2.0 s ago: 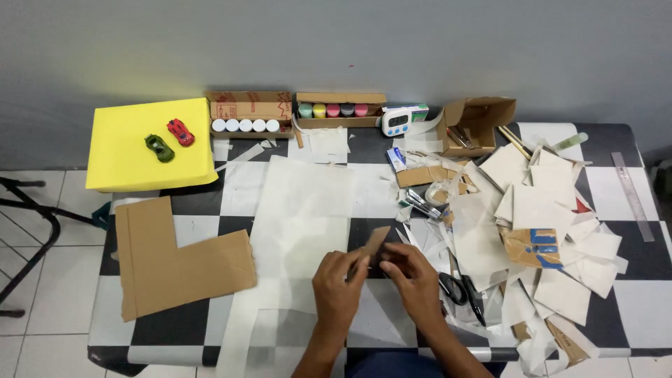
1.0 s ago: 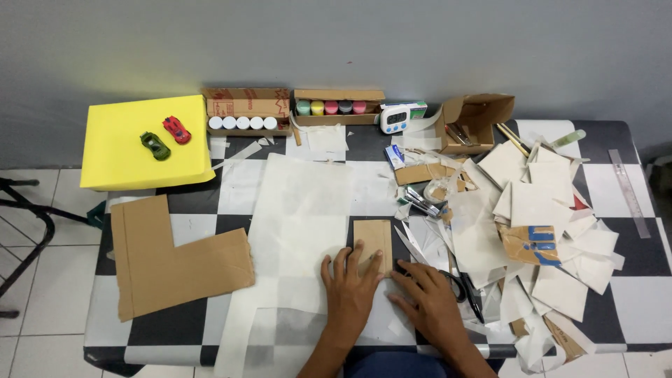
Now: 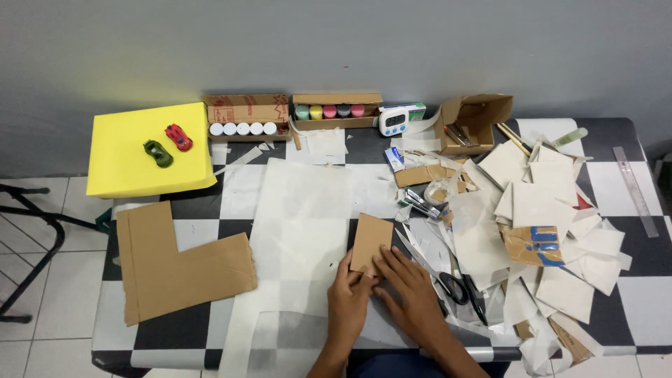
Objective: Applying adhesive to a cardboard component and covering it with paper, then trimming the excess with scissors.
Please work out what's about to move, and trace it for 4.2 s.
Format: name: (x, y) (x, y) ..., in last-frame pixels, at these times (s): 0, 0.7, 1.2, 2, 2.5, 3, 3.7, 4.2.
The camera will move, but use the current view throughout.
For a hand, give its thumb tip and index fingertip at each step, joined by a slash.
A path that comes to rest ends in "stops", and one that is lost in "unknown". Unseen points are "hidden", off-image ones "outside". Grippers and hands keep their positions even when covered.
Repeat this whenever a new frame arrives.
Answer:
long white paper sheet: (293, 265) (293, 265) (290, 267) (322, 281) (314, 275) (301, 263) (290, 263) (290, 263)
small translucent white paper piece: (480, 240) (480, 240) (480, 240) (480, 240) (480, 240) (480, 240) (554, 232) (379, 266)
left hand: (371, 271)/(353, 249) (355, 266)/(336, 236) (322, 259)/(313, 233) (370, 304)/(357, 277) (336, 285)/(329, 264) (350, 270)/(337, 244) (395, 264)/(355, 243) (368, 257)/(368, 245)
right hand: (378, 288)/(374, 257) (382, 291)/(382, 261) (381, 292)/(381, 264) (362, 282)/(358, 285) (432, 265)/(451, 241) (474, 262)/(498, 242) (532, 242)/(553, 228) (404, 293)/(405, 278)

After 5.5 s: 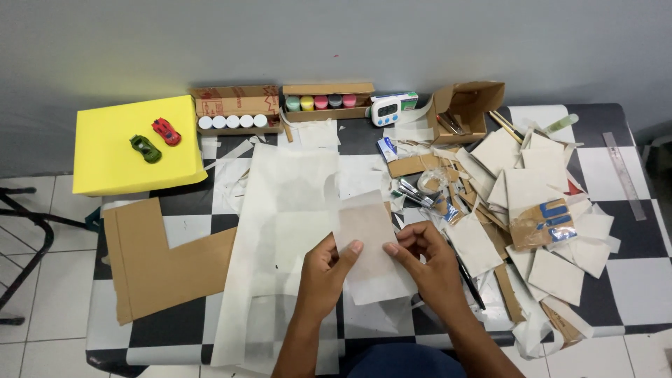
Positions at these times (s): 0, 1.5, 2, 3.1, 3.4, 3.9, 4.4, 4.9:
small cardboard rectangle: (368, 239) (364, 246) (364, 238) (362, 239) (372, 243) (353, 229) (355, 224) (355, 224)
small translucent white paper piece: (371, 248) (367, 241) (366, 234) (362, 232) (373, 240) (425, 263) stops
left hand: (359, 243)/(363, 242) (350, 237)/(331, 264) (361, 250)/(363, 243) (361, 250)/(363, 242) (367, 253)/(368, 251) (359, 249)/(332, 218) (426, 199)/(413, 157) (431, 194)/(425, 157)
right hand: (388, 248)/(398, 240) (385, 258)/(390, 244) (386, 254)/(389, 239) (437, 254)/(436, 241) (394, 266)/(401, 268) (454, 223)/(458, 201) (440, 176)/(438, 172) (436, 178)/(437, 175)

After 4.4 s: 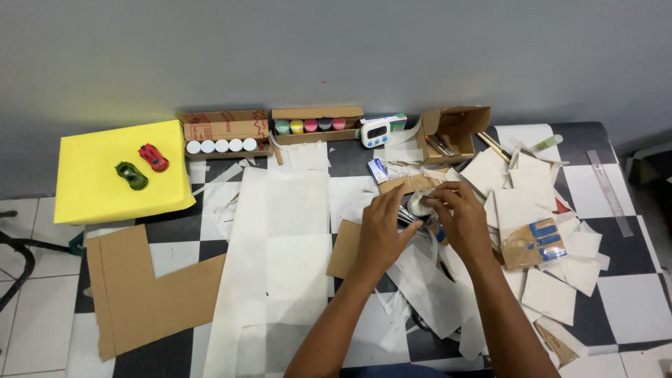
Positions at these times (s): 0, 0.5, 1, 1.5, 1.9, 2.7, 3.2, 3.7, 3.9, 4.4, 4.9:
small glue spreader stick: (427, 198) (425, 197) (443, 195) (399, 228) (350, 231) (359, 231) (337, 231) (373, 230) (361, 230) (415, 197) (417, 198)
left hand: (419, 223)/(406, 182) (424, 217)/(417, 180) (430, 216)/(415, 179) (337, 276)/(352, 261) (353, 285)/(363, 268) (359, 280)/(362, 264) (360, 280)/(359, 270) (361, 281)/(362, 264) stops
right hand: (432, 200)/(431, 196) (428, 202)/(429, 198) (445, 196)/(447, 193) (407, 235)/(409, 230) (352, 233)/(352, 229) (369, 228)/(367, 226) (345, 234)/(340, 232) (378, 229)/(376, 228) (364, 228)/(364, 226) (420, 202)/(427, 192) (423, 201)/(421, 201)

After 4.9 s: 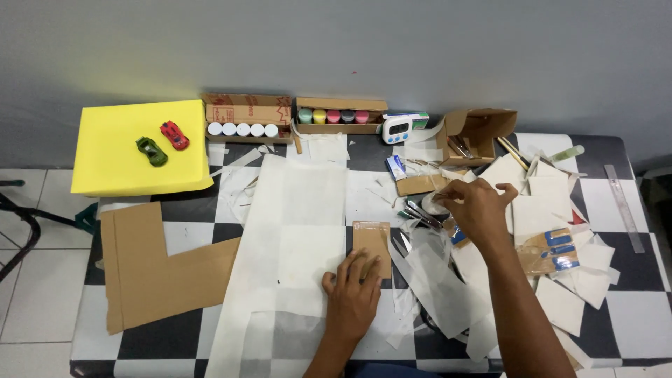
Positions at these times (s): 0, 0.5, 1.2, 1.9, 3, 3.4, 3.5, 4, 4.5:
small glue spreader stick: (437, 197) (440, 197) (443, 192) (450, 192) (384, 233) (384, 260) (388, 245) (384, 272) (368, 272)
left hand: (378, 280)/(380, 260) (378, 278)/(380, 259) (377, 279)/(379, 259) (415, 288)/(414, 267) (353, 269)/(366, 263) (359, 267)/(362, 260) (359, 266)/(363, 261) (354, 267)/(364, 260) (350, 261)/(360, 259)
right hand: (443, 200)/(440, 200) (441, 201)/(443, 194) (447, 197)/(448, 190) (453, 197)/(455, 188) (390, 235)/(391, 233) (389, 259)/(390, 256) (393, 248)/(392, 239) (390, 271)/(387, 267) (373, 276)/(369, 272)

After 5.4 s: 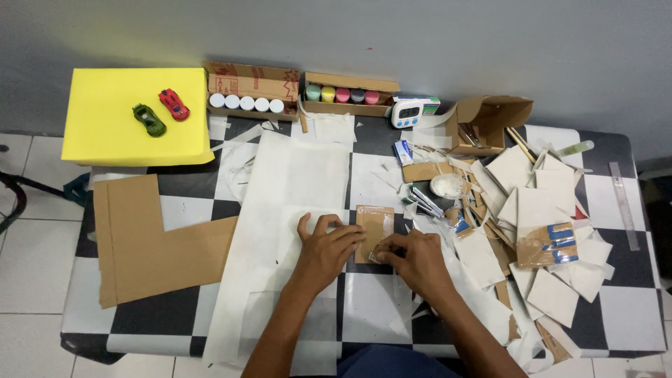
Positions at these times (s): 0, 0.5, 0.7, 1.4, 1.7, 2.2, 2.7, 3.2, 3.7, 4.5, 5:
small glue spreader stick: (374, 256) (379, 239) (379, 233) (378, 244) (375, 262) (383, 260) (396, 236) (429, 208) (462, 180) (389, 242) (377, 263)
left hand: (355, 243)/(361, 239) (355, 243)/(360, 243) (355, 243)/(359, 243) (356, 244)/(360, 242) (355, 244)/(362, 242) (356, 246)/(363, 241) (358, 244)/(362, 244) (446, 204)/(452, 161) (446, 200)/(456, 161) (365, 233)/(349, 192) (363, 233)/(348, 185)
right hand: (375, 254)/(378, 247) (383, 239)/(385, 234) (385, 231)/(386, 230) (388, 254)/(384, 260) (387, 267)/(382, 272) (394, 266)/(391, 268) (411, 240)/(405, 242) (454, 188)/(454, 182) (467, 183)/(474, 179) (399, 243)/(397, 238) (384, 267)/(385, 262)

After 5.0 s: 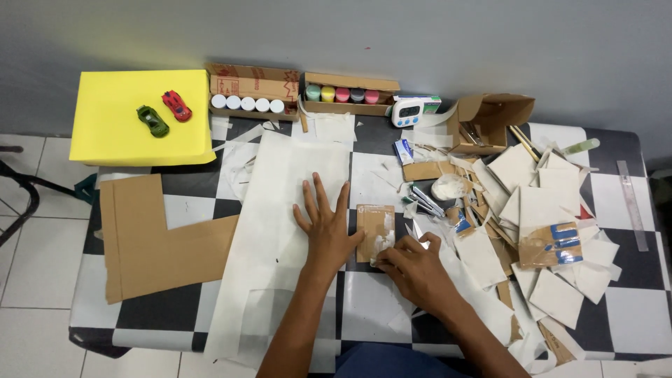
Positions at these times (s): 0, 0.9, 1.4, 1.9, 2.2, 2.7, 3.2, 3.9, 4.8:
small glue spreader stick: (376, 261) (395, 257) (385, 252) (369, 260) (371, 259) (367, 258) (453, 183) hidden (361, 213)
left hand: (363, 232)/(347, 184) (362, 231)/(344, 180) (361, 230)/(342, 180) (362, 232)/(343, 181) (363, 232)/(344, 181) (364, 233)/(345, 182) (364, 226)/(365, 181) (445, 192)/(455, 163) (387, 259)/(384, 248)
right hand: (383, 266)/(383, 260) (398, 256)/(395, 254) (392, 251)/(391, 249) (377, 260)/(375, 260) (376, 257)/(376, 261) (373, 256)/(373, 262) (462, 183)/(461, 178) (460, 185)/(465, 179) (367, 218)/(364, 215)

